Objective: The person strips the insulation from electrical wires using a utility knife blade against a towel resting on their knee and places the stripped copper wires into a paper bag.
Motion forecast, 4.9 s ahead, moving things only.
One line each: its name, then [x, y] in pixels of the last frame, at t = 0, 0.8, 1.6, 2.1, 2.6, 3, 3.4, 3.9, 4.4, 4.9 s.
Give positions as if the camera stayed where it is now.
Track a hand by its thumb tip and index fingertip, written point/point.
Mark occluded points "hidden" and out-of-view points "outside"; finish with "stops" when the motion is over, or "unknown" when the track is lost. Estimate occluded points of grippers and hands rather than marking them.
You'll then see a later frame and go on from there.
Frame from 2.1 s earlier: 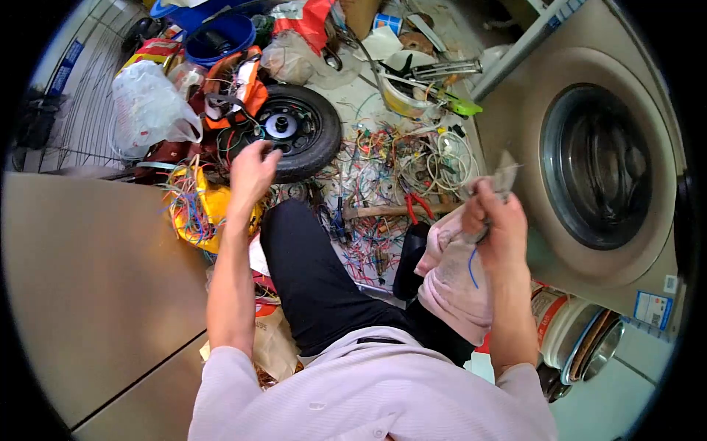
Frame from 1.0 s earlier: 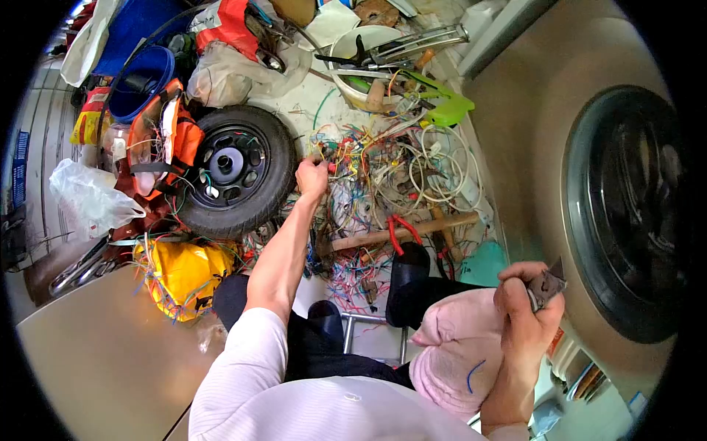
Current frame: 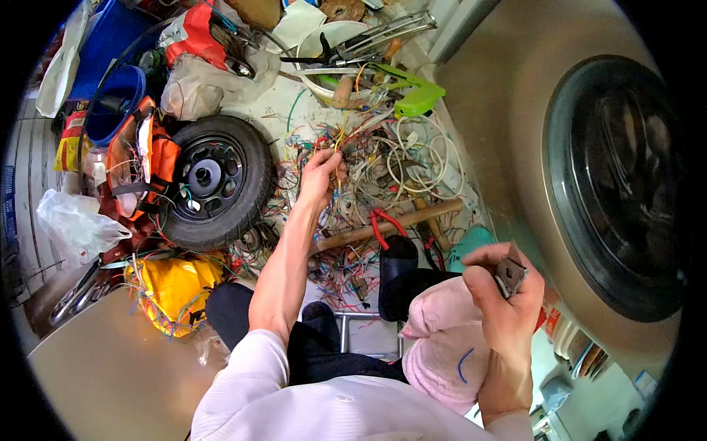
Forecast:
utility knife: [508, 276] [435, 308] [507, 361] [438, 364] [497, 334] [577, 303] [502, 341] [399, 369] [408, 365] [409, 368]
yellow wire: [339, 140] [391, 314] [404, 372] [388, 356] [400, 388] [437, 379] [403, 356] [411, 337] [440, 332] [422, 341]
left hand: [338, 152]/[340, 151] [362, 340]/[369, 331] [326, 385]/[333, 380] [337, 368]/[342, 358] [345, 412]/[344, 403] [358, 405]/[359, 399] [361, 387]/[361, 378] [366, 381]/[364, 374] [383, 374]/[373, 371] [369, 369]/[371, 377]
right hand: [467, 271]/[469, 260] [392, 315]/[396, 317] [465, 360]/[468, 351] [435, 360]/[415, 344] [490, 319]/[476, 329] [590, 280]/[580, 289] [465, 365]/[478, 329] [401, 374]/[403, 362] [409, 371]/[408, 361] [408, 374]/[408, 366]

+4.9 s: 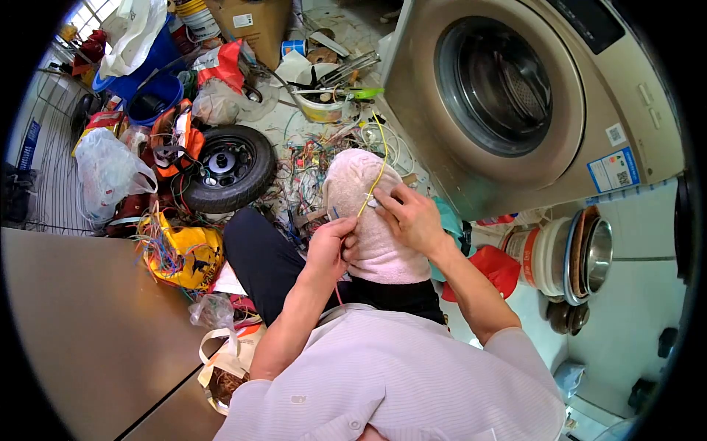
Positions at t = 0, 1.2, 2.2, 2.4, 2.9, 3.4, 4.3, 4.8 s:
utility knife: [380, 202] [384, 204] [385, 207] [385, 208] [393, 215] [342, 238] [377, 238] [438, 161]
yellow wire: [381, 171] [370, 201] [341, 243] [337, 247] [305, 258] [324, 245] [351, 254] [363, 203]
red wire: [337, 292] [325, 279] [297, 337] [294, 339] [271, 340] [330, 291] [341, 293] [358, 258]
left hand: [352, 216]/[354, 224] [339, 263]/[332, 270] [298, 303]/[299, 314] [295, 308]/[294, 317] [263, 295]/[269, 305] [331, 282]/[338, 286] [345, 262]/[346, 256] [362, 212]/[365, 220]
right hand: [381, 213]/[378, 196] [384, 215]/[379, 196] [387, 215]/[382, 197] [386, 217]/[380, 200] [382, 221]/[383, 200] [319, 242]/[317, 246] [372, 255]/[370, 247] [425, 167]/[426, 160]

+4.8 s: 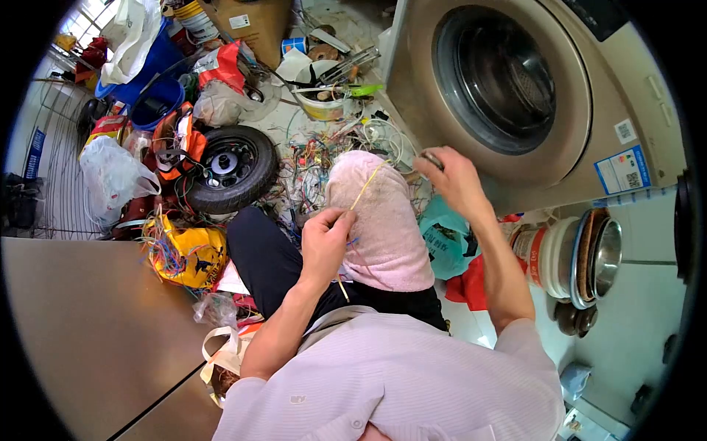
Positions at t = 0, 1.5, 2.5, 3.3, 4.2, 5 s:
utility knife: [433, 161] [381, 202] [384, 203] [384, 204] [389, 200] [391, 202]
yellow wire: [353, 206] [371, 190] [369, 198] [360, 220] [351, 238] [346, 241]
red wire: [349, 262] [365, 268] [352, 280] hidden [335, 297] [347, 294]
left hand: [352, 216]/[356, 223] [361, 220]/[359, 219] [358, 223]/[355, 221] [353, 228]/[343, 238] [341, 259]/[340, 257] [339, 253]/[335, 249]
right hand: [419, 167]/[422, 160] [383, 212]/[377, 195] [383, 214]/[380, 196] [383, 214]/[380, 197] [386, 213]/[384, 196] [393, 206]/[389, 192]

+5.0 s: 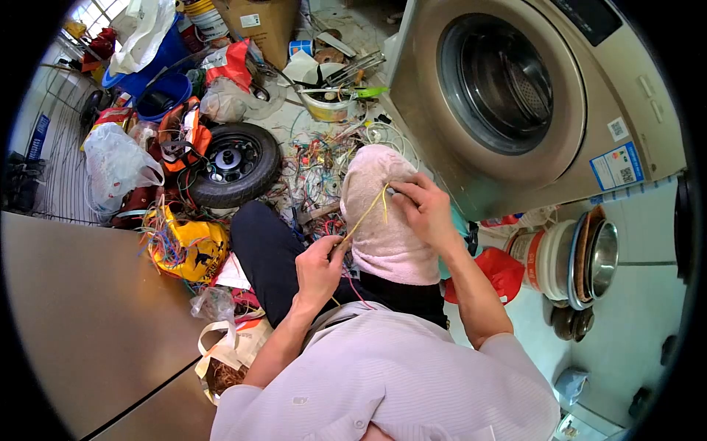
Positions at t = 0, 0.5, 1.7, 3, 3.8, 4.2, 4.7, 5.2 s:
utility knife: [398, 194] [412, 190] [388, 206] [389, 212] [393, 205] [443, 197] [432, 196] [398, 201]
yellow wire: [352, 232] [356, 219] [373, 203] [371, 212] [363, 212] [319, 212] [312, 216] [319, 231]
red wire: [352, 284] [357, 289] [381, 238] [337, 287] [356, 291] hidden hidden hidden
left hand: [345, 244]/[341, 239] [351, 232]/[350, 234] [366, 211]/[370, 221] [365, 219]/[365, 228] [358, 228]/[362, 232] [291, 216]/[296, 221] [302, 225]/[308, 230] [308, 241]/[308, 243]
right hand: [399, 199]/[396, 185] [404, 196]/[401, 183] [393, 216]/[390, 201] [392, 220]/[388, 204] [375, 216]/[379, 222] [427, 204]/[430, 203] [410, 194]/[410, 180] [377, 204]/[382, 196]

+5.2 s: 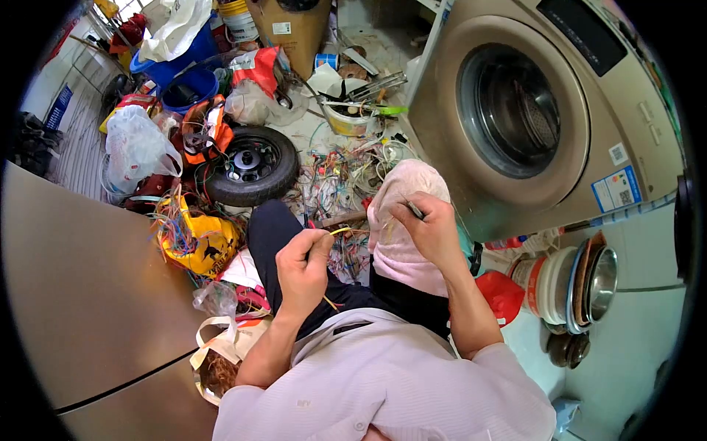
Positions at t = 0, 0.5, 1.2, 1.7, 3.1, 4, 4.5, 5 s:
utility knife: [414, 209] [452, 180] [344, 247] [434, 219] [327, 202] [323, 227] [380, 193] [330, 159]
yellow wire: [339, 230] [290, 252] [274, 245] [253, 254] [316, 237] [302, 222] [260, 229] [145, 357]
red wire: hidden [289, 292] [240, 241] hidden [312, 284] [305, 271] [270, 280] [168, 360]
yellow insulation strip: hidden hidden hidden hidden hidden hidden [315, 205] [282, 154]
left hand: [328, 238]/[327, 241] [281, 261]/[285, 265] [257, 246]/[257, 249] [232, 265]/[230, 266] [314, 242]/[317, 244] [289, 221]/[298, 214] [231, 236]/[236, 235] [151, 359]/[156, 356]
right hand: [395, 211]/[400, 204] [428, 176]/[422, 181] [331, 262]/[339, 259] [413, 217]/[413, 215] [307, 213]/[311, 220] [301, 232]/[301, 228] [363, 178]/[362, 184] [302, 137]/[301, 139]

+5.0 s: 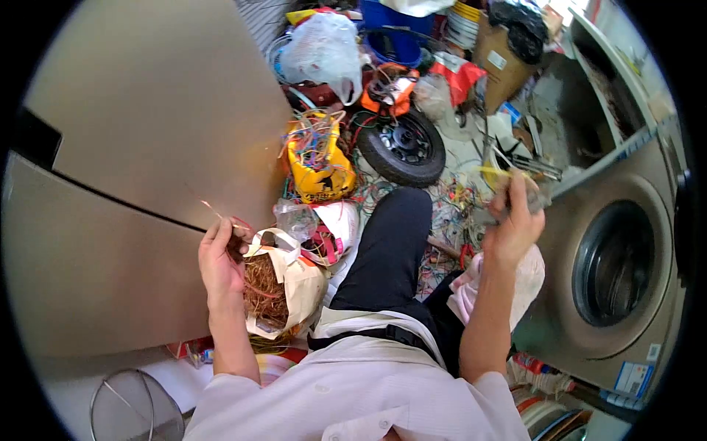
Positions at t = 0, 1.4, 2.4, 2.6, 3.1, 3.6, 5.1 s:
utility knife: [521, 205] [446, 229] [544, 275] [528, 280] [515, 279] [518, 281] [519, 285]
red wire: [239, 234] [419, 249] [524, 255] [527, 258] [532, 258] [532, 260] [533, 265]
left hand: [222, 220]/[230, 222] [411, 265]/[408, 262] [503, 269]/[501, 269] [504, 269]/[499, 266] [498, 278]/[500, 275] [503, 270]/[503, 271] [495, 285]/[499, 282]
right hand: [517, 175]/[513, 175] [429, 218]/[418, 222] [544, 277]/[549, 266] [519, 279]/[531, 273] [511, 284]/[519, 274] [513, 287]/[521, 278] [514, 292]/[523, 282]

